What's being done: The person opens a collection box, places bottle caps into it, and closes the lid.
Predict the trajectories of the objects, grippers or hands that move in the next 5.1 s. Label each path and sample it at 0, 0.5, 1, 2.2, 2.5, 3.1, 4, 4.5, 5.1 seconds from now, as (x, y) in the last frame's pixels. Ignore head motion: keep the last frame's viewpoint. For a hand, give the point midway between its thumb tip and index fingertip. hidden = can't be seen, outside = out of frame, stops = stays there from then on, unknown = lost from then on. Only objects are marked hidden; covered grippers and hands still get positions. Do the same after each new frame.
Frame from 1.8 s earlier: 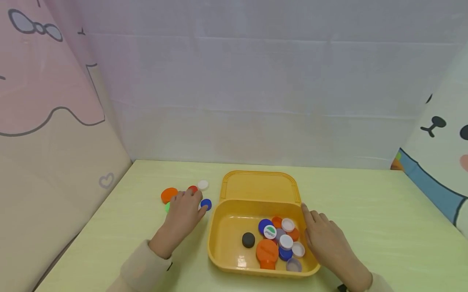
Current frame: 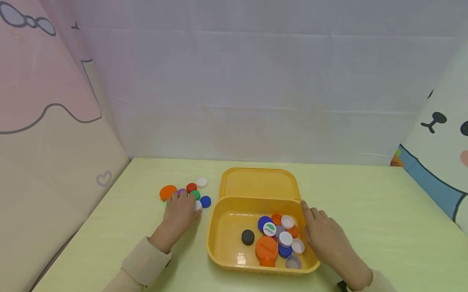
small white bottle cap: (197, 205) (204, 200) (213, 198) (243, 221) (243, 223) stops
left hand: (195, 209) (201, 202) (211, 203) (241, 222) (242, 226) (241, 223) (217, 201) (202, 199) (198, 200)

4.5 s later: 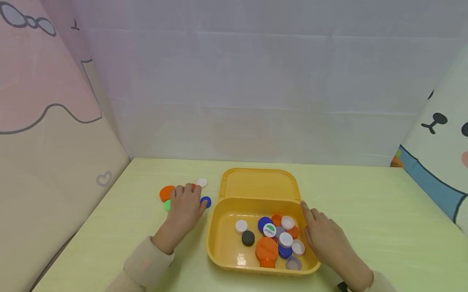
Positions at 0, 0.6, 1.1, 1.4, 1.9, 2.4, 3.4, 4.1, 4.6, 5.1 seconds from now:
blue bottle cap: (206, 202) (206, 202) (206, 202) (207, 201) (208, 202) (207, 203) (210, 198) (225, 203) (239, 220) (242, 231)
left hand: (202, 200) (198, 200) (200, 202) (203, 202) (205, 204) (204, 204) (207, 200) (222, 205) (237, 221) (240, 232)

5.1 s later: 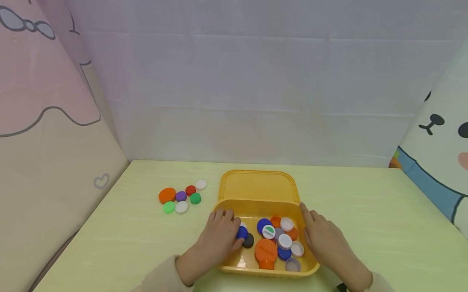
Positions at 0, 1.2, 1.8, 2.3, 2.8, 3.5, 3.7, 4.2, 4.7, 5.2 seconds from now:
wider white bottle cap: (181, 207) (181, 207) (181, 207) (181, 207) (183, 206) (183, 207) (183, 206) (189, 200) (205, 201) (226, 218)
left hand: (239, 234) (226, 217) (190, 201) (178, 203) (179, 208) (180, 209) (180, 209) (186, 203) (203, 205) (223, 220)

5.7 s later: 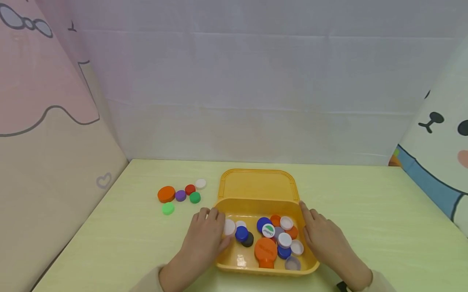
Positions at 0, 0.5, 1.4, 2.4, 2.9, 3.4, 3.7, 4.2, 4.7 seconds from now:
wider white bottle cap: (228, 227) (227, 233) (226, 237) stops
left hand: (226, 229) (224, 233) (224, 226) (193, 206) (172, 205) (162, 208) (164, 211) (166, 214) (167, 213)

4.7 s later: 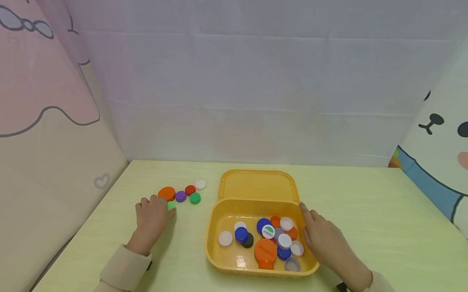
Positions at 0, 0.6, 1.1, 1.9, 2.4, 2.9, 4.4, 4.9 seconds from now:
light green bottle cap: (171, 207) (182, 204) (200, 206) (230, 226) (235, 237) (238, 244) (224, 257) (224, 257)
left hand: (167, 213) (179, 207) (198, 210) (227, 229) (233, 240) (235, 244) (201, 206) (184, 199)

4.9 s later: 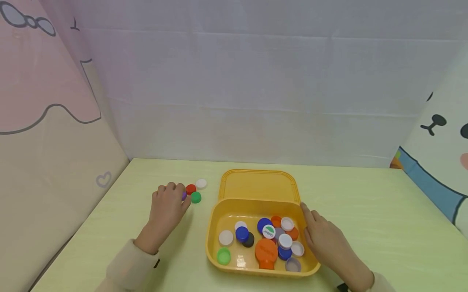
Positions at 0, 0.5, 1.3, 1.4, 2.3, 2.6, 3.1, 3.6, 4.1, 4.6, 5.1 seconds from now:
large orange bottle cap: (169, 193) (169, 193) (169, 193) (169, 193) (173, 191) (173, 190) (173, 190) (172, 191) (173, 191) (179, 187) (210, 194)
left hand: (184, 198) (175, 195) (171, 196) (171, 196) (166, 195) (165, 195) (165, 195) (168, 196) (169, 197) (176, 191) (205, 199)

